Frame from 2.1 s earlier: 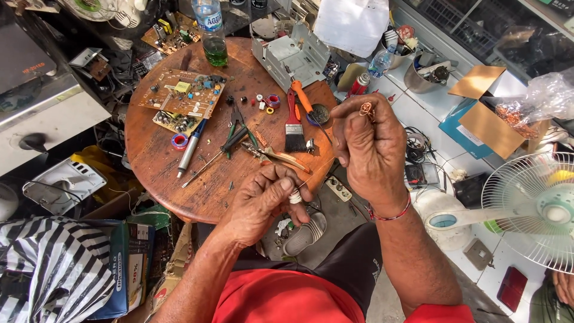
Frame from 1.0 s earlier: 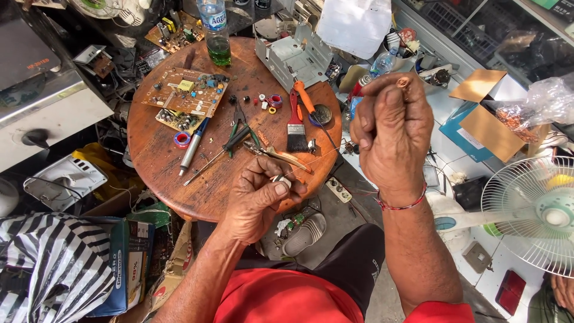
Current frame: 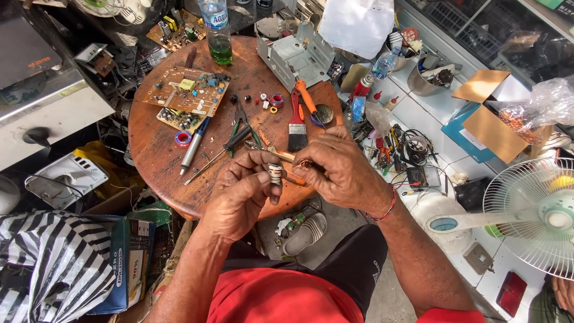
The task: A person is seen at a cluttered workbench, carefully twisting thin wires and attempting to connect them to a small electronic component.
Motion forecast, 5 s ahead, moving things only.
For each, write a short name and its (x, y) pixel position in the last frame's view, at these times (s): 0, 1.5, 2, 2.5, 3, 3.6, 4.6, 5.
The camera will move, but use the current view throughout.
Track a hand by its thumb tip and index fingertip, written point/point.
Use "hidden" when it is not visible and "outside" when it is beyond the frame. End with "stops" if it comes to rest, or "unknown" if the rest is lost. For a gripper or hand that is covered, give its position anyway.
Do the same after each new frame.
small white ribbed coil bobbin: (275, 174) (291, 195) (275, 181) (271, 168) (279, 174) (279, 179) (272, 181) (276, 185)
tangled bundle of thin copper wire: (305, 164) hidden hidden (288, 188) hidden hidden (292, 202) (301, 188)
left hand: (265, 177)/(273, 161) (296, 201)/(296, 191) (274, 193)/(261, 179) (271, 177)/(261, 165) (271, 181)/(274, 175) (275, 187)/(267, 182) (263, 189)/(264, 186) (268, 193)/(267, 190)
right hand: (295, 171)/(294, 166) (310, 153)/(306, 153) (289, 179)/(287, 164) (286, 205)/(284, 185) (299, 192)/(298, 189) (291, 187)/(295, 185) (305, 219)/(290, 202) (298, 206)/(282, 186)

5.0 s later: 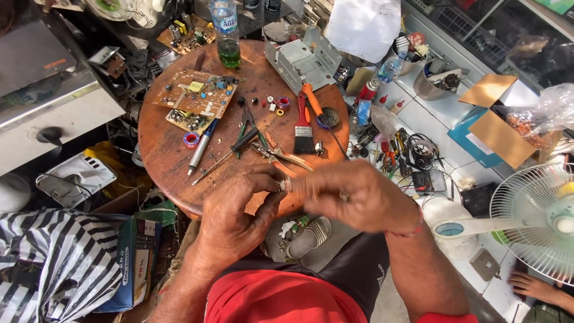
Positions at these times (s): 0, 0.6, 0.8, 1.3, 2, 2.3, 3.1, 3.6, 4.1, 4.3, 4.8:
small white ribbed coil bobbin: (285, 186) (275, 174) (284, 180) (288, 189) (276, 174) (276, 177) (280, 173) (275, 182) (282, 187) (285, 187) (292, 188)
tangled bundle of thin copper wire: (309, 188) (300, 193) (305, 189) (300, 190) hidden hidden (295, 187) (295, 181) (310, 188) (305, 202) (306, 181)
left hand: (277, 193)/(276, 190) (271, 179)/(268, 177) (273, 185)/(281, 182) (295, 201)/(287, 190) (269, 181)/(270, 177) (269, 184)/(266, 182) (276, 183)/(274, 172) (264, 173)/(278, 160) (291, 188)/(303, 177) (287, 188)/(297, 198) (291, 181)/(305, 186)
right hand: (306, 207)/(291, 187) (295, 204)/(295, 194) (298, 194)/(304, 191) (295, 198)/(304, 190) (305, 241)/(283, 216) (294, 241)/(279, 228) (291, 200)/(291, 184) (309, 177)/(296, 183) (298, 196)/(301, 201) (316, 182)/(300, 202) (291, 190)/(286, 169)

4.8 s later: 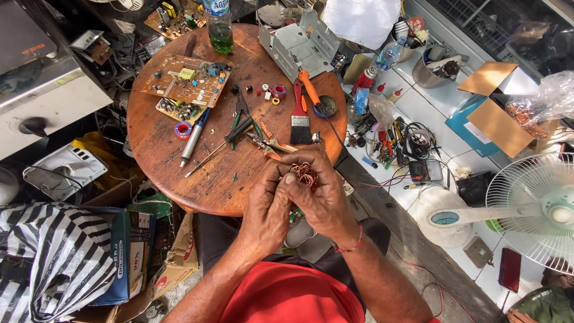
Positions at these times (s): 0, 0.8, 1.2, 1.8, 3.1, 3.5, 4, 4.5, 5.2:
small white ribbed coil bobbin: (289, 180) (298, 180) (290, 172) (294, 179) (270, 151) (265, 156) (276, 162) (262, 158) (278, 181)
tangled bundle of thin copper wire: (303, 174) (323, 160) (306, 164) hidden hidden hidden hidden hidden hidden
left hand: (288, 174)/(302, 179) (304, 185)/(296, 175) (288, 177)/(285, 164) (290, 186)/(292, 174) (262, 159)/(259, 152) (257, 152)/(263, 159) (273, 167)/(271, 164) (258, 168)/(258, 166) (271, 190)/(268, 186)
right hand: (287, 184)/(282, 161) (340, 144)/(336, 136) (299, 174)/(284, 148) (315, 167)/(309, 165) (299, 235)/(284, 232) (313, 210)/(289, 210) (304, 230)/(291, 224) (294, 248)/(284, 240) (296, 251)/(274, 239)

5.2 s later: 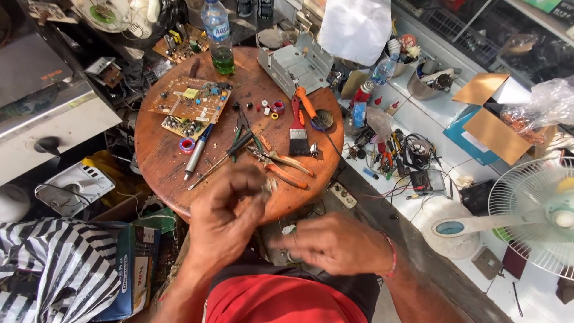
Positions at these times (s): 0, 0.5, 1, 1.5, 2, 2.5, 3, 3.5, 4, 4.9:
small white ribbed coil bobbin: (270, 186) (295, 209) (279, 174) (281, 175) (290, 196) (281, 183) (279, 185) (281, 190) stops
left hand: (264, 193)/(261, 190) (285, 213)/(292, 213) (276, 182)/(278, 177) (277, 181)/(272, 181) (289, 203)/(283, 199) (275, 190)/(276, 186) (273, 192)/(271, 188) (274, 198)/(274, 193) stops
right hand: (291, 254)/(270, 244) (314, 197)/(299, 170) (301, 225)/(280, 206) (297, 215)/(285, 200) (311, 187)/(304, 153) (301, 241)/(281, 224) (297, 222)/(295, 216) (308, 188)/(296, 154) (314, 206)/(298, 183) (304, 203)/(285, 169)

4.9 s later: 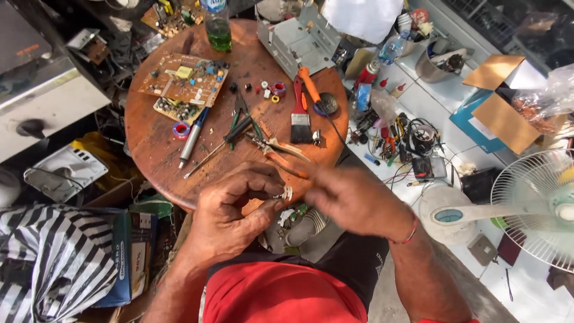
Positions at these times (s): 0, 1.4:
right hand: (308, 200)/(288, 163) (298, 230)/(285, 209)

